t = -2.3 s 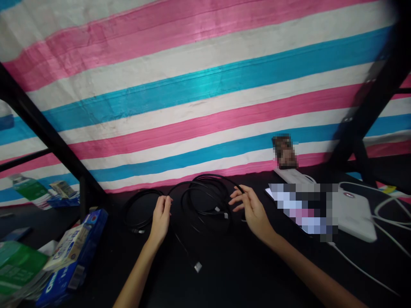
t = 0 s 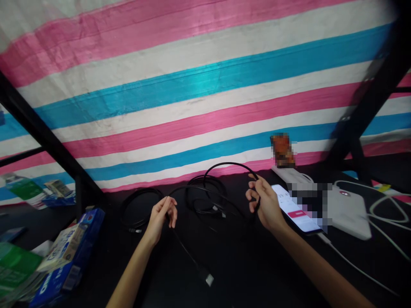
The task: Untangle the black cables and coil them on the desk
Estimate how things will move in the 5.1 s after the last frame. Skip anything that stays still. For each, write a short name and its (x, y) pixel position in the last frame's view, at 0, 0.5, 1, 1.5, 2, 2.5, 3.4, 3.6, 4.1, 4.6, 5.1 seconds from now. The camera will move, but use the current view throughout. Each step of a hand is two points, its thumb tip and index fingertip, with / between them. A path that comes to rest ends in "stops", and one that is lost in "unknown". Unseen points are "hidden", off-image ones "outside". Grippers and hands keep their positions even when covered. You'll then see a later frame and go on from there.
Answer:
black cable with silver plugs: (212, 195) (207, 196) (205, 189) (200, 184) (201, 187) (207, 200) (214, 232) (214, 232) (217, 235) (217, 241) (217, 237)
left hand: (170, 198)/(176, 204) (165, 196)/(169, 195) (156, 194)/(159, 197) (129, 195)/(133, 198) (132, 197)/(138, 196) (143, 201)/(143, 201) (191, 209)/(189, 204) (196, 213)/(189, 203) (195, 213)/(193, 203) (196, 215)/(197, 209) (196, 210)/(197, 215)
right hand: (255, 179)/(249, 175) (243, 185)/(234, 180) (239, 186)/(229, 184) (256, 178)/(245, 177) (256, 179)/(245, 178) (256, 181)/(240, 174) (222, 202)/(218, 194) (219, 209)/(217, 194) (223, 208)/(221, 191) (223, 208)/(225, 214) (225, 199)/(234, 219)

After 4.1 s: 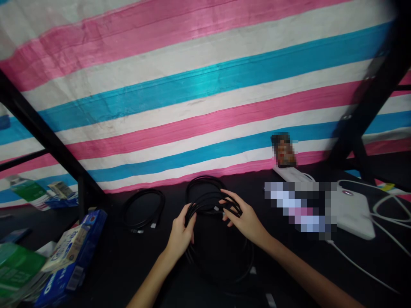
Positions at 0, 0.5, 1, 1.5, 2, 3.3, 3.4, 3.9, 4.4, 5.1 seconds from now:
black cable with silver plugs: (218, 235) (219, 241) (218, 237) (219, 217) (205, 211) (212, 220) (213, 218) (217, 230) (217, 226) (210, 214)
left hand: (197, 213)/(194, 204) (198, 216)/(198, 209) (197, 210)/(198, 215) (202, 216)/(202, 213) (188, 212)/(187, 208) (194, 214)/(192, 214) (197, 216)/(193, 218) (194, 221)/(195, 216) (194, 215)/(194, 206) (195, 210)/(190, 204)
right hand: (224, 209)/(222, 191) (224, 209)/(227, 215) (226, 200)/(236, 219) (237, 191)/(244, 208) (216, 218)/(218, 222) (225, 210)/(224, 195) (226, 209)/(227, 189) (230, 205)/(224, 196) (226, 206)/(221, 202) (226, 207)/(219, 204)

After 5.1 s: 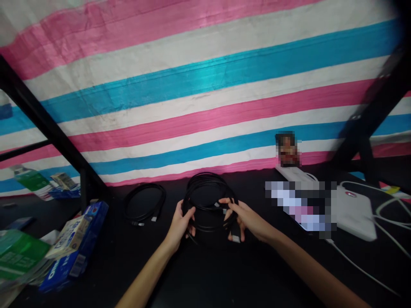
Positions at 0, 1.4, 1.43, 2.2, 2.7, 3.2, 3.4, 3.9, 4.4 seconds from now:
black cable with silver plugs: (211, 210) (208, 198) (208, 198) (210, 203) (214, 210) (216, 213) (218, 214) (218, 219) (209, 211)
left hand: (195, 206)/(191, 200) (200, 211)/(199, 206) (199, 211)/(198, 206) (200, 211)/(195, 207) (197, 205)/(193, 195) (182, 198)/(194, 214) (187, 199)/(198, 208) (191, 203)/(186, 217) (189, 202)/(184, 216)
right hand: (227, 203)/(220, 201) (223, 207)/(220, 201) (223, 208)/(220, 199) (232, 197)/(232, 181) (232, 193)/(229, 182) (229, 194)/(226, 184) (230, 195)/(229, 185) (228, 200)/(239, 215) (226, 201)/(232, 216)

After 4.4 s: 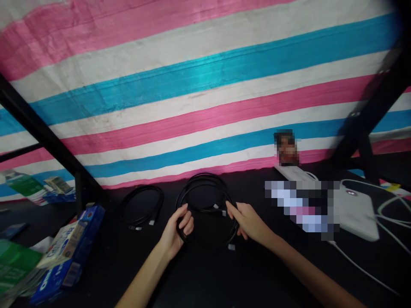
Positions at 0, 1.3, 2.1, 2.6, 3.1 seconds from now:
black cable with silver plugs: (207, 214) (204, 203) (204, 193) (205, 195) (206, 195)
left hand: (187, 205)/(181, 220) (195, 209)/(194, 204) (194, 206)/(183, 196) (191, 207)/(189, 196) (197, 216)/(201, 207)
right hand: (225, 202)/(231, 218) (223, 206)/(220, 212) (221, 203)/(220, 195) (225, 207)/(223, 197) (224, 206)/(219, 198)

